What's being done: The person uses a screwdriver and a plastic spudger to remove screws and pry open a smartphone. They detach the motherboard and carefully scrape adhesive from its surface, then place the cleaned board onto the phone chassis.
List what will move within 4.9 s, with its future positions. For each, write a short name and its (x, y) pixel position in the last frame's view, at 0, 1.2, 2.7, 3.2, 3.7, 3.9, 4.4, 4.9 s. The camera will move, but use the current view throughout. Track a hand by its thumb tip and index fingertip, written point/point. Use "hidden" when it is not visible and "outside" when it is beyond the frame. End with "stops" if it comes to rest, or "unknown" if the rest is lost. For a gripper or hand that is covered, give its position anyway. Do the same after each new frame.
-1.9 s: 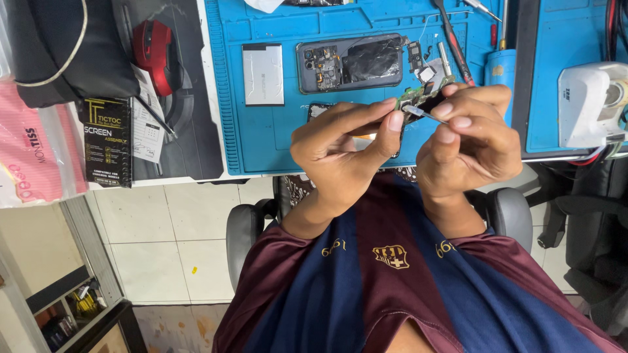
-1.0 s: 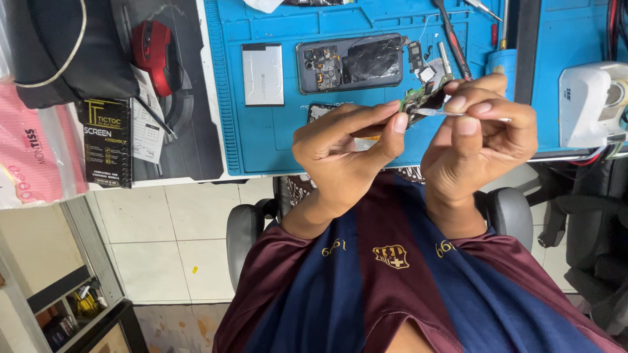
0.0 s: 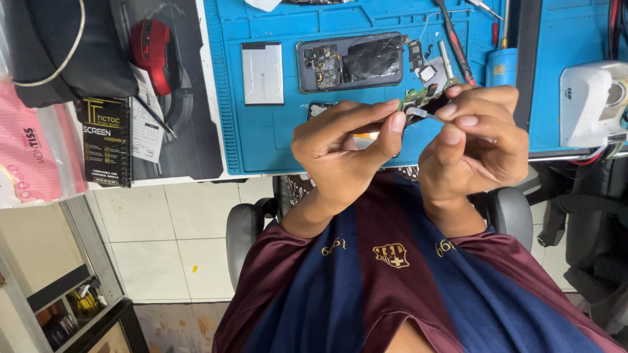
thin metal scraper knife: (446, 123) (468, 118) (471, 106) stops
left hand: (402, 120)/(390, 100) (411, 125)/(399, 105) (411, 121)/(401, 100) stops
right hand: (449, 126)/(466, 122) (468, 117)/(483, 113) (475, 103)/(485, 104) (471, 99)/(483, 103) (473, 104)/(480, 106) stops

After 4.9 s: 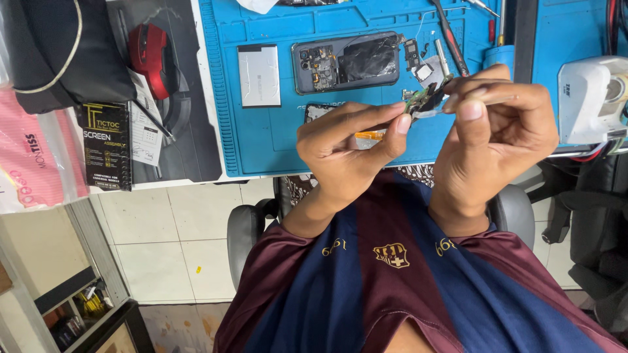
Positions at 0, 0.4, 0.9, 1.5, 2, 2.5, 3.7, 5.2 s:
thin metal scraper knife: (465, 104) (463, 109) (466, 106) (470, 106) (463, 107) (461, 107) (464, 102) (474, 37)
left hand: (407, 120)/(398, 101) (405, 121)/(396, 103) (406, 123)/(397, 106) (405, 121)/(392, 103) (405, 123)/(395, 106) (407, 121)/(396, 104) (406, 119)/(397, 102) (383, 101)/(376, 82)
right hand: (469, 102)/(476, 104) (459, 102)/(474, 100) (469, 101)/(478, 102) (474, 104)/(482, 105) (465, 102)/(471, 104) (456, 100)/(470, 104) (469, 98)/(477, 100) (472, 69)/(492, 41)

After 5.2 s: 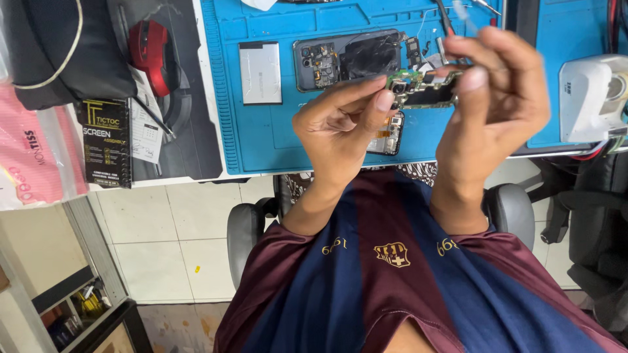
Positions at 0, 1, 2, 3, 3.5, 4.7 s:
green and black phone motherboard: (424, 89) (434, 84) (426, 79) (364, 82) (318, 115) (322, 122)
thin metal scraper knife: (476, 34) (441, 60) (424, 50) (442, 82) (449, 96) (449, 96)
left hand: (385, 98)/(378, 79) (400, 98)/(394, 82) (384, 87)/(383, 71) (307, 88)/(309, 74) (304, 140)/(308, 108) (310, 137)/(313, 117)
right hand: (473, 66)/(494, 38) (425, 84)/(446, 60) (439, 84)/(444, 52) (384, 72)/(393, 52) (328, 93)/(326, 80) (324, 93)/(318, 83)

